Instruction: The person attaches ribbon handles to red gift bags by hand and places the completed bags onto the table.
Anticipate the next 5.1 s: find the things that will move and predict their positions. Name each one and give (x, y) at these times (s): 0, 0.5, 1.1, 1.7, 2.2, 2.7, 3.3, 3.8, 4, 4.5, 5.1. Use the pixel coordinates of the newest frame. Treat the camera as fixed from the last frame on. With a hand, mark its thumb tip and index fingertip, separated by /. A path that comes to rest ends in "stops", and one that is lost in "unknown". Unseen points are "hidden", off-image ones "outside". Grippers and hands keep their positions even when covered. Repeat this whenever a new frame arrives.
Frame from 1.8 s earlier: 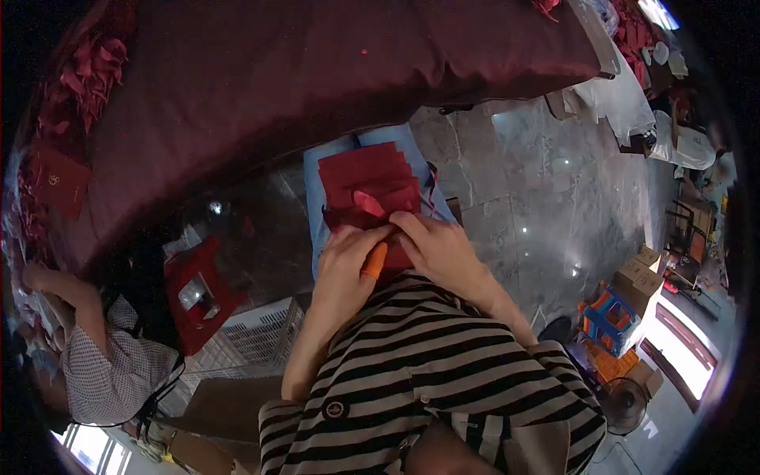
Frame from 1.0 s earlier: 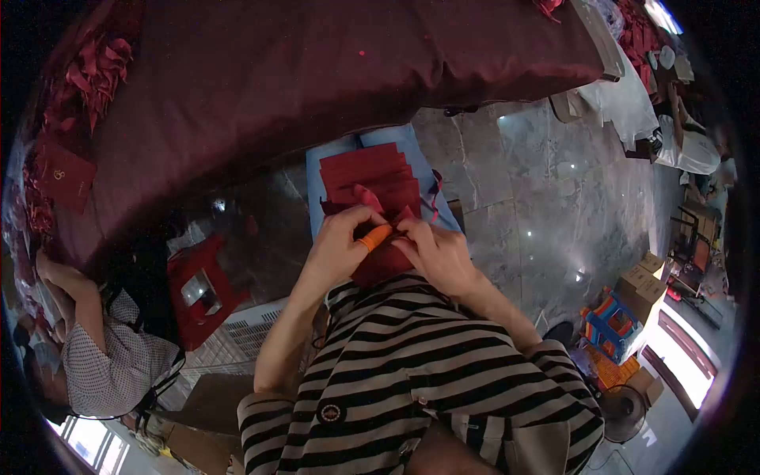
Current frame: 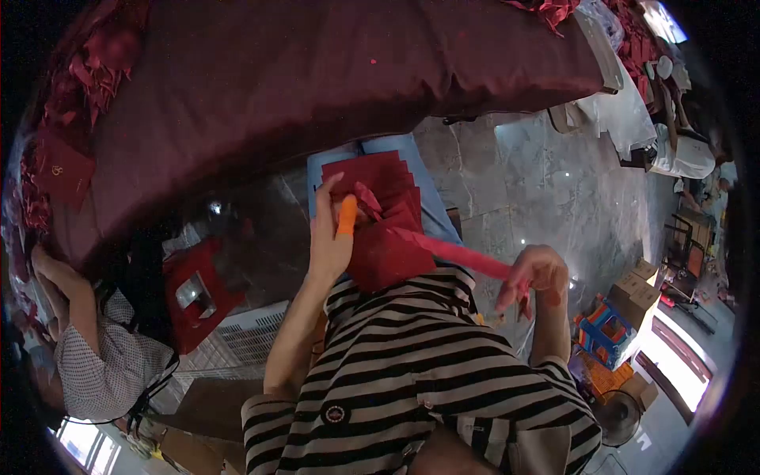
red paper gift bag: (388, 255) (385, 259) (361, 255) (353, 252) (359, 256) (387, 254) (398, 258) (422, 260) (422, 261) (222, 45) (202, 16)
red satin ribbon: (457, 253) (484, 224) (410, 231) (401, 228) (402, 214) (407, 257) (430, 262) (458, 182) (457, 171) outside outside
left hand: (346, 203)/(347, 189) (364, 257)/(361, 238) (342, 259)/(342, 231) (345, 254)/(346, 234) (349, 257)/(346, 234) (374, 249)/(367, 235) (390, 267)/(401, 259) (399, 277)/(392, 245) (399, 272)/(396, 237) (168, 61)/(114, 31) (287, 116)/(292, 79)
right hand: (548, 317)/(503, 289) (580, 203)/(562, 210) (371, 258)/(376, 253) (357, 254)/(364, 252) (364, 252)/(371, 243) (380, 210)/(376, 199) (394, 253)/(394, 246) (461, 169)/(457, 175) (478, 143)/(468, 150) (537, 35)/(530, 20) outside

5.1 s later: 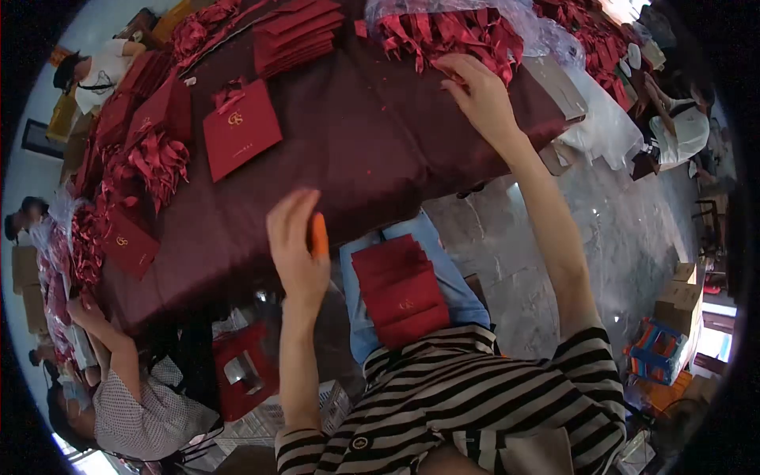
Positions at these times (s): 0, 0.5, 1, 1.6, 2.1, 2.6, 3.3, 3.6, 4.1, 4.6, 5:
red paper gift bag: (403, 298) (407, 293) (404, 307) (405, 303) (404, 307) (396, 311) (401, 295) (407, 292) (398, 302) (387, 301) (387, 300)
red satin ribbon: hidden (449, 96) (443, 249) (447, 272) (444, 270) (444, 268) (471, 294) (483, 271) (422, 295) (418, 286) (419, 285)
left hand: (315, 218)/(313, 192) (408, 300)/(398, 274) (397, 297)/(396, 282) (400, 304)/(400, 287) (394, 303)/(396, 292) (405, 299)/(409, 295) (384, 275)/(375, 262) (397, 300)/(392, 283) (384, 317)/(379, 296) stops
right hand: (443, 87)/(439, 74) (435, 135)/(432, 122) (418, 300)/(420, 296) (415, 295)/(418, 290) (420, 306)/(420, 293) (415, 313)/(414, 291) (556, 319)/(516, 310) (551, 260)/(539, 251) (443, 311)/(444, 309) (390, 314)/(393, 311) (391, 314)/(395, 310)

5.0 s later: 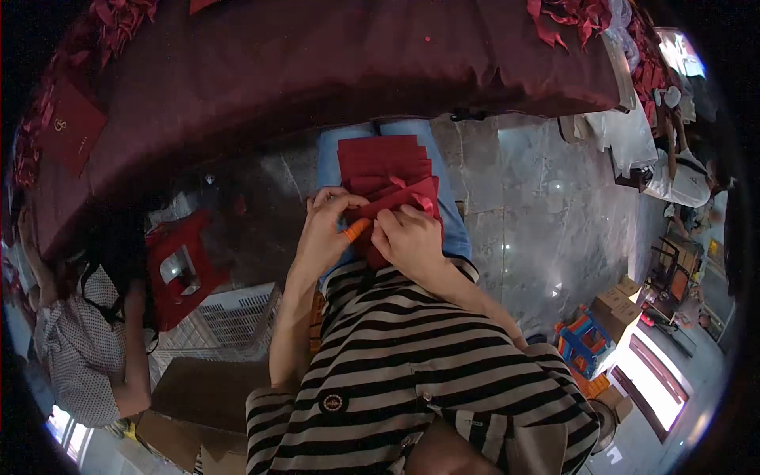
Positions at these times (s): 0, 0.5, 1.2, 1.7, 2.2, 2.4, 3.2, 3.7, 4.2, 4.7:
red paper gift bag: (380, 209) (386, 201) (402, 236) (416, 235) (438, 235) (440, 241) (409, 216) (396, 228) (394, 234) (392, 234)
red satin ribbon: (420, 199) (423, 199) (414, 249) (428, 255) (451, 263) (493, 168) (421, 156) (395, 158) stops
red satin ribbon: hidden hidden hidden hidden hidden hidden (572, 15) (493, 207) (481, 246) (480, 244)
left hand: (360, 225)/(363, 205) (360, 224)/(366, 204) (391, 236)/(395, 224) (409, 229)/(392, 200) (415, 248)/(411, 211) (410, 261)/(410, 224) (413, 220)/(419, 183) (387, 209)/(377, 187) (381, 210)/(391, 193) (383, 206)/(394, 190)
right hand: (377, 227)/(385, 223) (373, 222)/(385, 219) (408, 212)/(401, 205) (419, 225)/(412, 218) (472, 196)/(463, 190) (520, 150)/(508, 151) (620, 75)/(625, 66) (503, 195)/(503, 186) (423, 216)/(429, 205) (418, 217)/(425, 212)

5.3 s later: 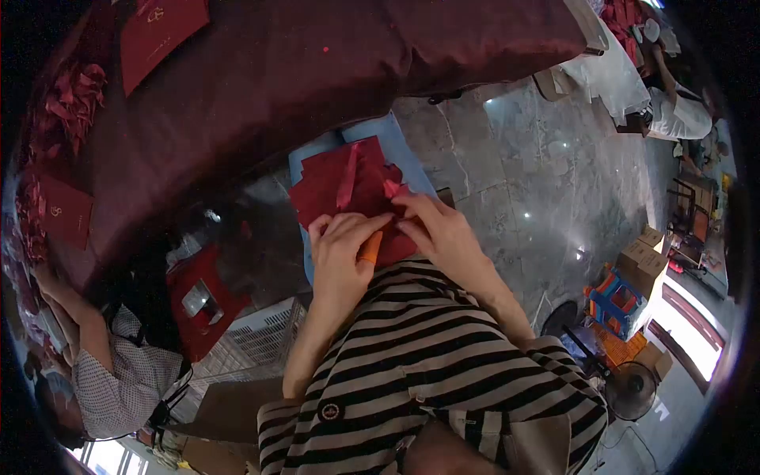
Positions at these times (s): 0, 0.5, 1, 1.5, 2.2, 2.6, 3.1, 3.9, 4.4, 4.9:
red paper gift bag: (389, 239) (381, 249) (383, 239) (389, 234) (373, 233) (362, 230) (367, 236) (399, 235) (398, 232) (399, 219)
red satin ribbon: (349, 175) (351, 170) (359, 153) (356, 159) (355, 170) (354, 170) (354, 171) hidden hidden hidden
red satin ribbon: (397, 190) (407, 196) (412, 210) (472, 205) (417, 206) (417, 200) (425, 197) (415, 234) (425, 232) (410, 137)
left hand: (377, 234)/(384, 216) (381, 227)/(385, 221) (369, 190)/(378, 183) (369, 201)/(368, 188) (354, 235)/(359, 207) (352, 236)/(352, 210) (352, 239)/(355, 211) (388, 241)/(392, 228) (399, 245)/(375, 200) (381, 236)/(365, 191)
right hand: (405, 224)/(404, 206) (407, 236)/(407, 220) (421, 248)/(420, 208) (591, 248)/(559, 193) (383, 247)/(386, 250) (367, 231)/(373, 229) (360, 230)/(374, 222) (393, 215)/(393, 208) (407, 224)/(409, 216) (453, 110)/(438, 99)

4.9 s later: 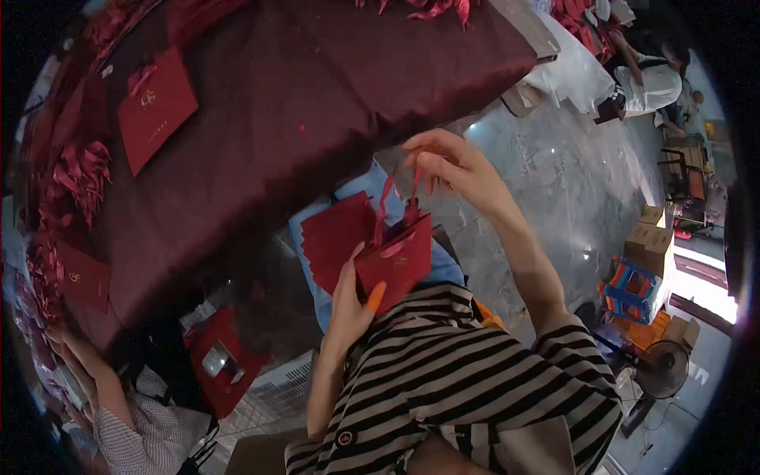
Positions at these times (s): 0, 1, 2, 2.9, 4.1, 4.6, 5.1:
red paper gift bag: (394, 264) (169, 123) (159, 139) stops
red paper gift bag: hidden (360, 268) (374, 265) (374, 268) (371, 287) (375, 276) (372, 264)
red satin ribbon: (389, 190) (147, 88) hidden hidden hidden hidden hidden
red satin ribbon: hidden hidden (422, 233) (411, 223) (413, 227) (376, 264) (460, 230)
left hand: (382, 282)/(361, 244) (153, 149)/(118, 136) (365, 261)/(361, 242) (363, 266)/(363, 244) (364, 272)/(363, 260) (336, 258)/(336, 239) (347, 254)/(338, 235)
right hand: (422, 158)/(409, 150) (461, 14)/(456, 9) (393, 257)/(398, 251) (389, 251)/(392, 246) (389, 280)/(387, 271) (415, 306)/(385, 259) (519, 222)/(497, 220)

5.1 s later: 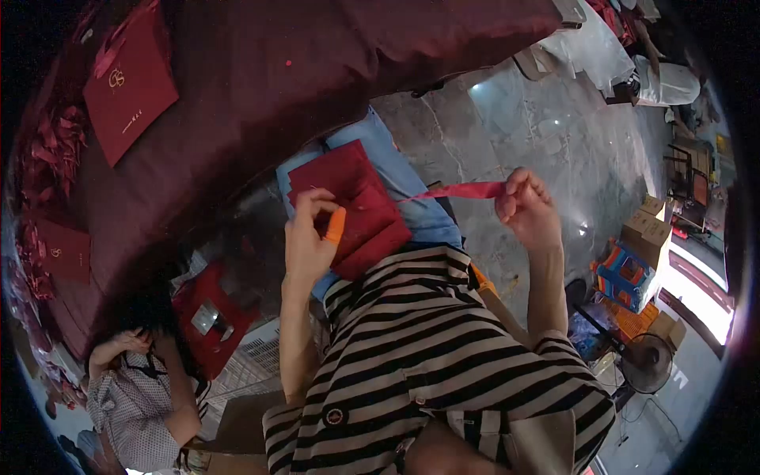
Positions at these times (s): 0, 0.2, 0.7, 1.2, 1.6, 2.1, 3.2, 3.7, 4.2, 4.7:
red paper gift bag: (362, 222) (363, 224) (342, 227) (339, 224) (338, 224) (350, 244) (382, 241) (392, 242) (354, 250) (367, 236)
red satin ribbon: (463, 190) (464, 189) (378, 206) (375, 202) (372, 203) (362, 254) (409, 248) (423, 250) (349, 167) (357, 170)
left hand: (335, 210)/(326, 188) (340, 230)/(341, 215) (334, 247)/(332, 224) (333, 242)/(327, 218) (331, 247)/(329, 223) (334, 247)/(333, 231) (375, 245)/(377, 242) (384, 251)/(376, 226) (343, 301)/(304, 238) (379, 236)/(372, 195)
right hand: (530, 189)/(505, 183) (523, 173)/(506, 177) (349, 239)/(352, 233) (342, 237)/(352, 235) (340, 238)/(346, 234) (336, 206)/(343, 187) (370, 242)/(372, 232) (386, 220)/(385, 214) (466, 11)/outside outside

